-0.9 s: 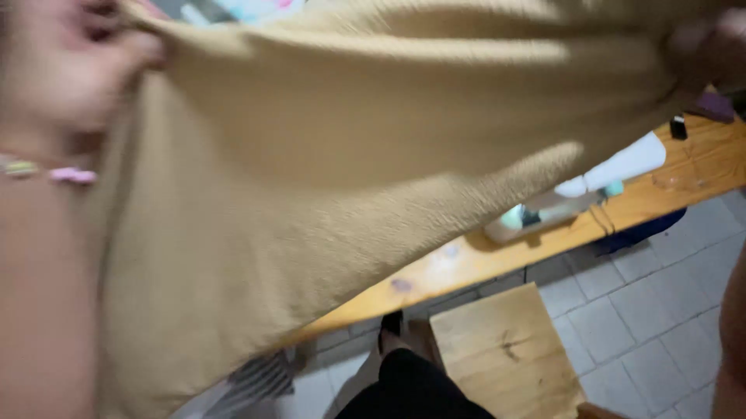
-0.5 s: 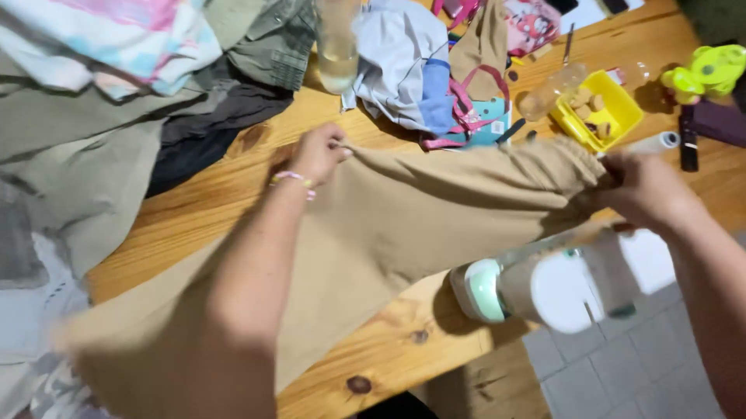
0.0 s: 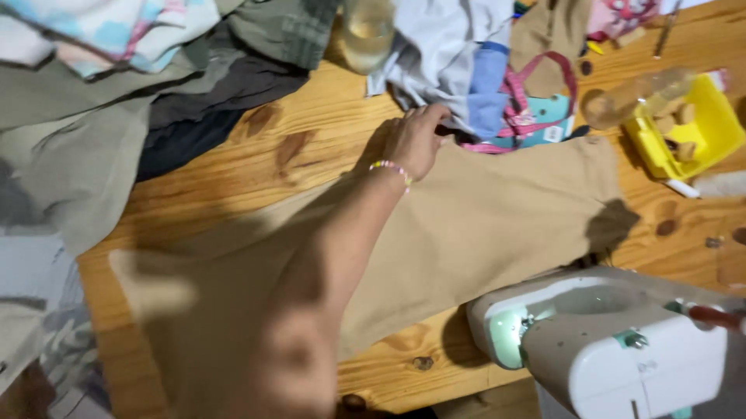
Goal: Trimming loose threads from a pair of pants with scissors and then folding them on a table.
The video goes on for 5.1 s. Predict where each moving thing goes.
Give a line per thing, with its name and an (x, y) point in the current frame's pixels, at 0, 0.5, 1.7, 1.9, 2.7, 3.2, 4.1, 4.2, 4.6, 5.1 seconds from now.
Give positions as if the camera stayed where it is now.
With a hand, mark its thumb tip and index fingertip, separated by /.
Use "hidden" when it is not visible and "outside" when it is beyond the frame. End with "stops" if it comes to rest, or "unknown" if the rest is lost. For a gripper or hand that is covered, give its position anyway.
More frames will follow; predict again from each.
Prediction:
beige pants: (408, 250) (331, 269) (183, 338) (187, 342) (185, 353) (298, 299) (348, 294) (384, 283) (420, 251) (411, 255)
left hand: (447, 137)/(451, 114) (146, 344)/(119, 325) outside outside (159, 396)/(141, 390) (150, 372)/(160, 358) (208, 383)/(191, 328) (304, 407)/(283, 311) (261, 315)/(250, 304) (319, 394)/(333, 380)
right hand: (691, 217)/(694, 201) (452, 290)/(440, 261) (135, 272)/(127, 255) (138, 274)/(129, 266) (134, 281)/(131, 269) (327, 344)/(325, 322) (390, 359)/(389, 334) (429, 340)/(400, 313) (418, 314)/(426, 293) (414, 317)/(393, 293)

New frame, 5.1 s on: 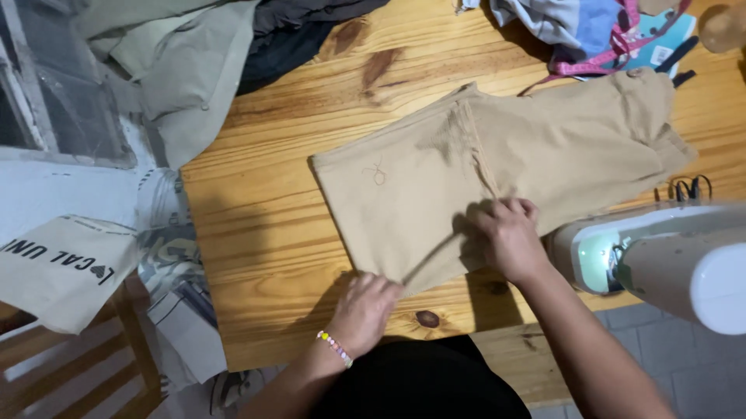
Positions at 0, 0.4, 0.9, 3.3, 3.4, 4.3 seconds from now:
beige pants: (490, 175) (483, 181) (489, 177) hidden hidden (297, 222)
left hand: (392, 300)/(404, 290) (344, 226)/(331, 221) (358, 232)/(347, 232) unknown
right hand: (485, 238)/(466, 214) (457, 268)/(452, 248) (398, 101)/(419, 50) unknown

